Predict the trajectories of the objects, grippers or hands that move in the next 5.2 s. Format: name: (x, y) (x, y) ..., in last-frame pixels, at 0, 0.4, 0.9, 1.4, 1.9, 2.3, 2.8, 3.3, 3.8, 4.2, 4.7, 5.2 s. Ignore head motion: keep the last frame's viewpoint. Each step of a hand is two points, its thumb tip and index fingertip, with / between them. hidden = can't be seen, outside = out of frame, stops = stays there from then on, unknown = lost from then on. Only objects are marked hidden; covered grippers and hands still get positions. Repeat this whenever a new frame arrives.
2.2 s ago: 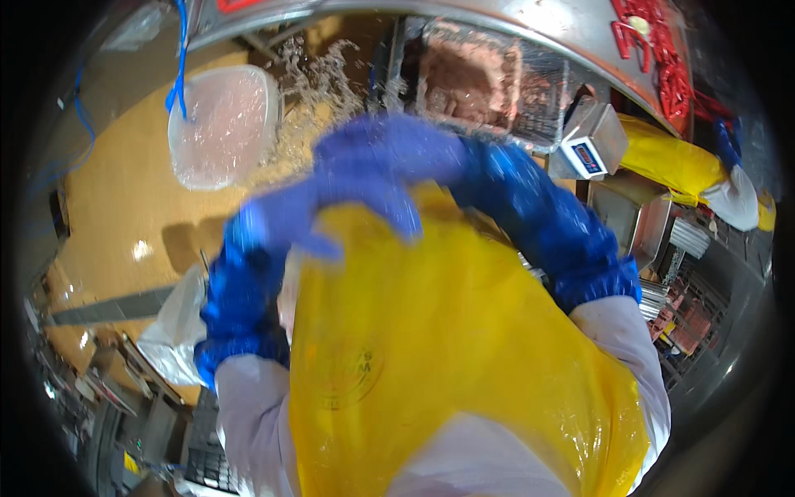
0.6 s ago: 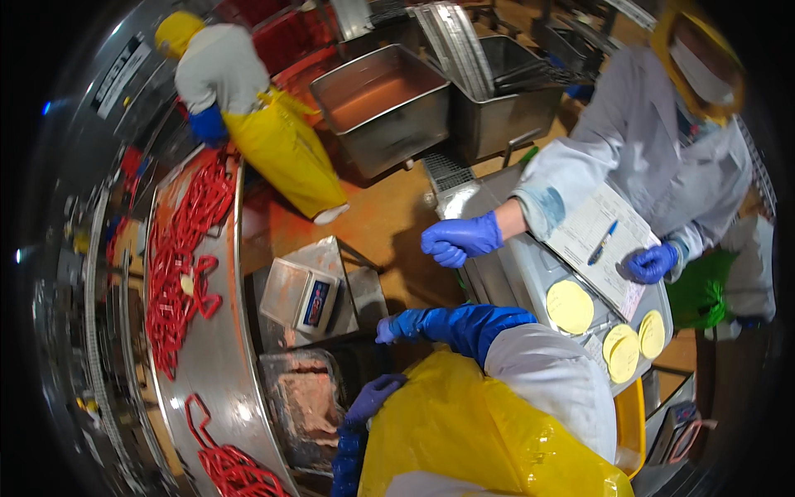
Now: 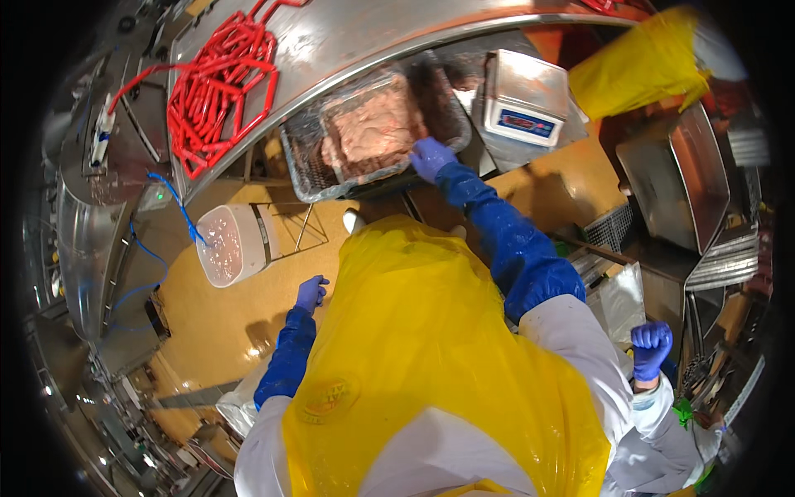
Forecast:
string of red sausage links: (221, 89) (221, 89) (221, 89) (221, 89) (221, 89) (221, 89) (221, 89) (225, 86) (223, 75) (275, 59) (328, 81) (331, 90)
left hand: (319, 277)/(326, 283) (243, 243)/(244, 242) (251, 251)/(254, 253) (261, 254)/(259, 258) (242, 237)/(240, 238) (228, 303)/(250, 278) (272, 177)/(269, 169) (216, 66)/(218, 68) (230, 71)/(232, 67) (305, 60)/(311, 70) (372, 134)/(371, 148) (361, 122)/(367, 132)
right hand: (411, 154)/(417, 153) (420, 147)/(430, 147) (474, 105)/(480, 102) (458, 81)/(463, 84) (358, 157)/(370, 156) (275, 242)/(275, 237) (390, 155)/(401, 156) (300, 178)/(306, 175) (277, 125)/(282, 116) (338, 111)/(339, 113) (371, 157)/(375, 156) (376, 133)/(373, 135)

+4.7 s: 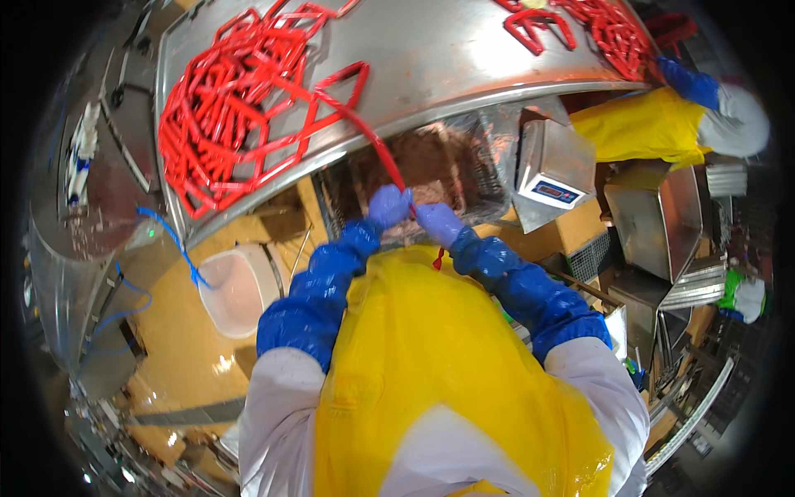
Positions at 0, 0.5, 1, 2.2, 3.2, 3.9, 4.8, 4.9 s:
string of red sausage links: (360, 124) (366, 137) (365, 159) (385, 147) (401, 34) (423, 89) (413, 94) (410, 93)
left hand: (411, 193)/(405, 205) (405, 185)/(407, 193) (384, 170)/(388, 173) (414, 174)/(408, 164) (379, 78)/(374, 81) (403, 119)/(405, 133) (386, 118)/(387, 127) (380, 113)/(382, 123)
right hand: (415, 224)/(417, 221) (421, 198)/(415, 197) (440, 196)/(441, 199) (465, 159)/(457, 142) outside (403, 132)/(404, 135) (389, 139)/(385, 137) (395, 166)/(393, 161)

